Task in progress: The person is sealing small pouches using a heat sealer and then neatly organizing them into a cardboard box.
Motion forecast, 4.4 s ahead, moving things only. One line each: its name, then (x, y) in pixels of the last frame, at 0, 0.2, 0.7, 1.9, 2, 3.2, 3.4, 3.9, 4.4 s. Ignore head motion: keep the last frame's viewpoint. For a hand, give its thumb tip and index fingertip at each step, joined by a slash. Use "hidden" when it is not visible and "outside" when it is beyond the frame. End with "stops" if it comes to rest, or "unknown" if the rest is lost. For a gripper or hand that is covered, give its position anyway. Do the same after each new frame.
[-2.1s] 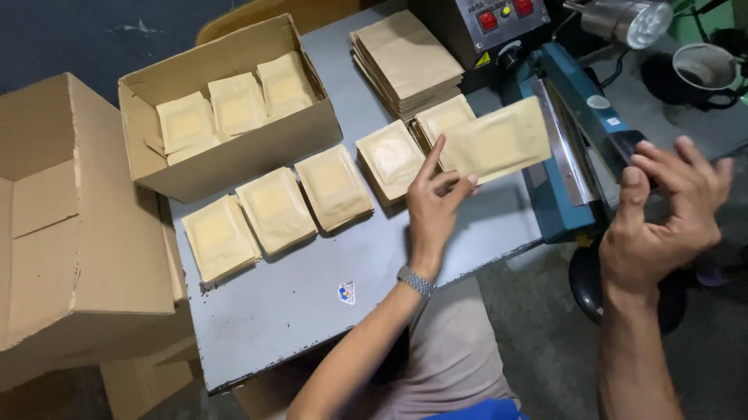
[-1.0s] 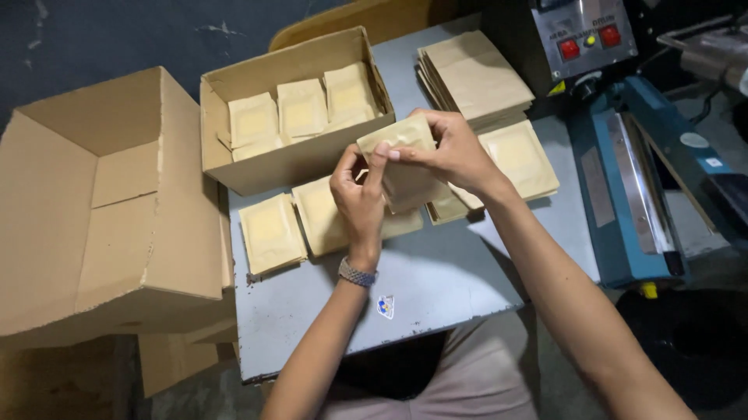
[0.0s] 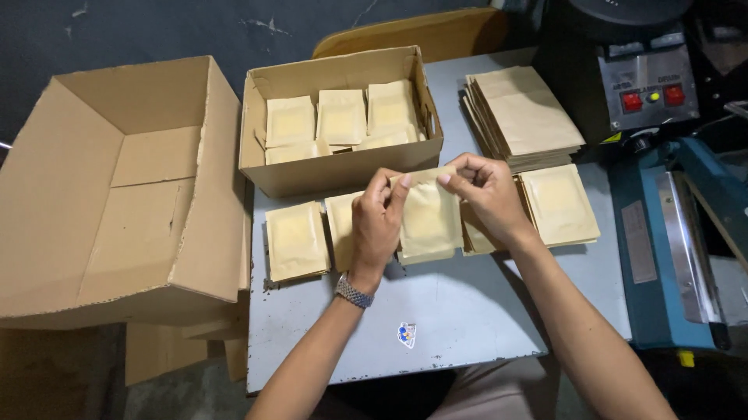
tan paper pouch: (428, 212) (438, 220) (433, 212) (420, 143) (421, 143) (435, 215) (432, 209) (438, 216) (441, 213)
left hand: (406, 181)/(408, 189) (418, 187)/(416, 191) (407, 181)/(412, 196) (406, 185)/(399, 170) (405, 185)/(400, 170) (408, 188)/(408, 201) (403, 184)/(404, 197) (410, 188)/(415, 201) (408, 186)/(412, 194)
right hand: (438, 178)/(437, 178) (424, 191)/(428, 185) (443, 166)/(441, 173) (438, 169)/(431, 169) (439, 169)/(432, 168) (430, 187)/(434, 184) (442, 175)/(445, 175) (434, 179)/(435, 188) (446, 162)/(441, 177)

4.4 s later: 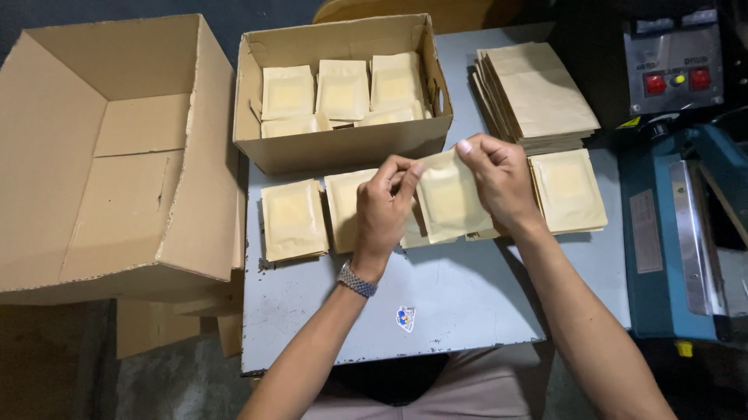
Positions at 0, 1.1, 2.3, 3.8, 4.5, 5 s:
tan paper pouch: (452, 196) (439, 210) (435, 147) (443, 184) (445, 144) (459, 168)
left hand: (419, 166)/(422, 175) (431, 180)/(430, 182) (439, 184)/(423, 173) (402, 171)/(421, 145) (425, 176)/(411, 139) (374, 169)/(376, 152)
right hand: (459, 142)/(454, 157) (439, 189)/(447, 184) (453, 151)/(454, 150) (460, 154)/(447, 139) (451, 160)/(456, 129) (471, 156)/(467, 141)

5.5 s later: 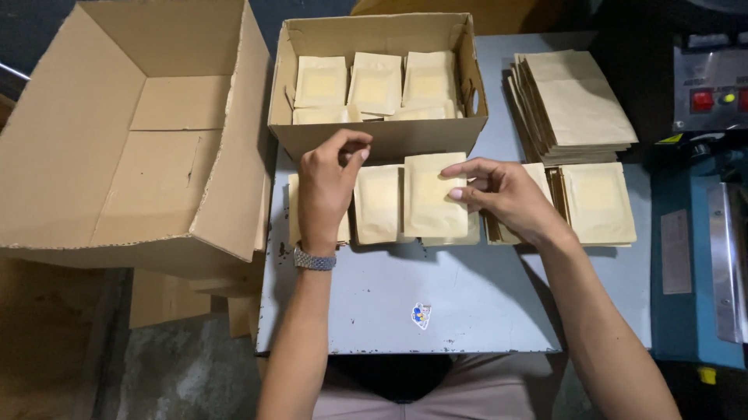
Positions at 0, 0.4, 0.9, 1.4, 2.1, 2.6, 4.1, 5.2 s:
tan paper pouch: (436, 195) (393, 208) (325, 207) (319, 207) stops
tan paper pouch: (420, 113) (420, 113) (420, 113) (420, 113) (420, 113) (420, 113) (420, 113) (331, 78)
left hand: (365, 150)/(370, 136) (319, 173)/(326, 158) (266, 209)/(272, 185) (286, 213)/(274, 188) (295, 206)/(278, 190) (291, 205)/(275, 190) (274, 135)/(284, 113) (258, 129)/(256, 99)
right hand: (454, 198)/(449, 174) (411, 210)/(402, 188) (324, 208)/(319, 186) (329, 219)/(320, 192) (321, 246)/(313, 224) (317, 250)/(308, 223) (382, 104)/(372, 83) (337, 42)/(338, 38)

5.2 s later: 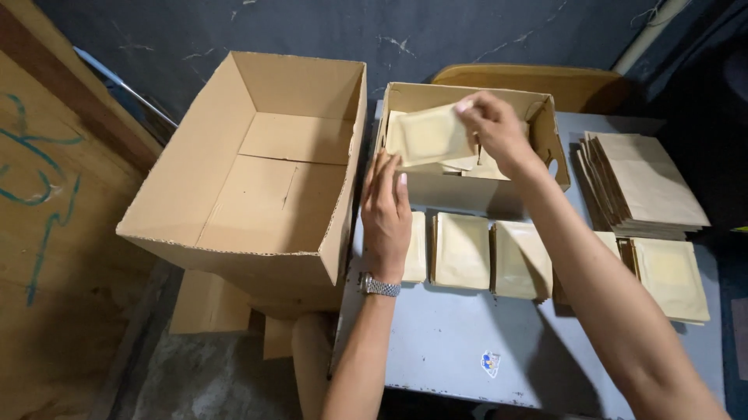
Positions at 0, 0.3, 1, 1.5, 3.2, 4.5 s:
tan paper pouch: (434, 135) (454, 183) (474, 217) (473, 221) (714, 312) outside
left hand: (400, 175)/(398, 150) (420, 186)/(424, 178) (443, 199)/(449, 203) (444, 210)/(451, 210) (714, 301)/(677, 267) outside
right hand: (459, 111)/(458, 108) (499, 145)/(487, 154) (520, 194)/(505, 218) (519, 199)/(508, 221) outside outside

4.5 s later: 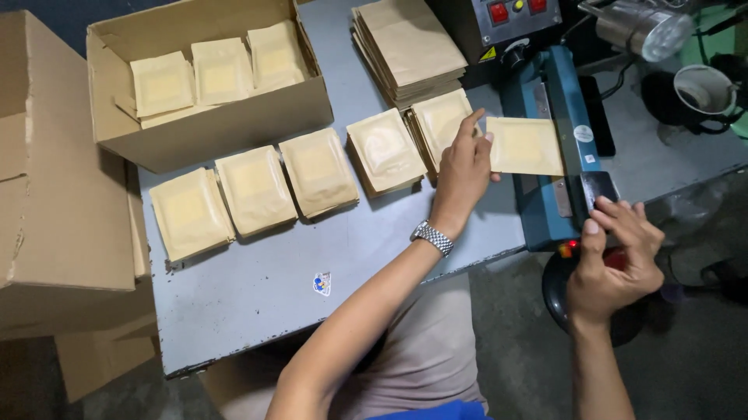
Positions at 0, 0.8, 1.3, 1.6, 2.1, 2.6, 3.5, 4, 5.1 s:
teal heat sealer arm with black handle: (581, 138) (578, 138) (578, 139) (578, 135) (605, 117) (608, 118) (589, 137) stops
left hand: (489, 136)/(484, 112) (500, 149)/(487, 115) (476, 164)/(512, 132) (487, 160)/(508, 138) (480, 154)/(484, 136) (511, 142)/(496, 129) (498, 134)/(491, 115) stops
right hand: (594, 221)/(596, 215) (593, 221)/(593, 215) (594, 221)/(592, 216) (598, 215)/(599, 206) (657, 163)/(658, 153) (657, 167)/(661, 160) (606, 211)/(602, 202) (603, 216)/(598, 204) (601, 218)/(598, 206)

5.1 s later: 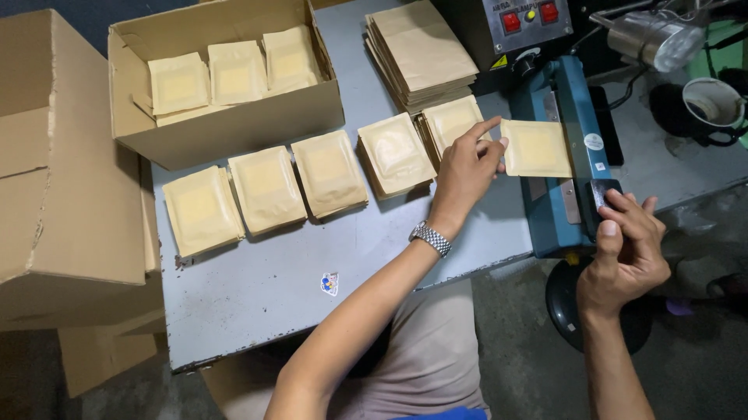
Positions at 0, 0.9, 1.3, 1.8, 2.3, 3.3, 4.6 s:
tan paper pouch: (538, 148) (537, 151) (534, 155) (534, 155) (532, 156) (438, 120) (282, 158)
teal heat sealer arm with black handle: (590, 145) (592, 147) (590, 149) (589, 149) (588, 149) (594, 127) hidden
left hand: (504, 138)/(502, 117) (501, 147)/(498, 123) (492, 146)/(489, 120) (498, 147)/(492, 121) (511, 153)/(488, 114) (416, 164)/(394, 136) (247, 126)/(269, 147)
right hand: (607, 224)/(604, 212) (609, 225)/(605, 215) (607, 227)/(606, 216) (604, 230)/(608, 211) (601, 231)/(607, 211) (515, 182)/(540, 143) (306, 110)/(314, 142)

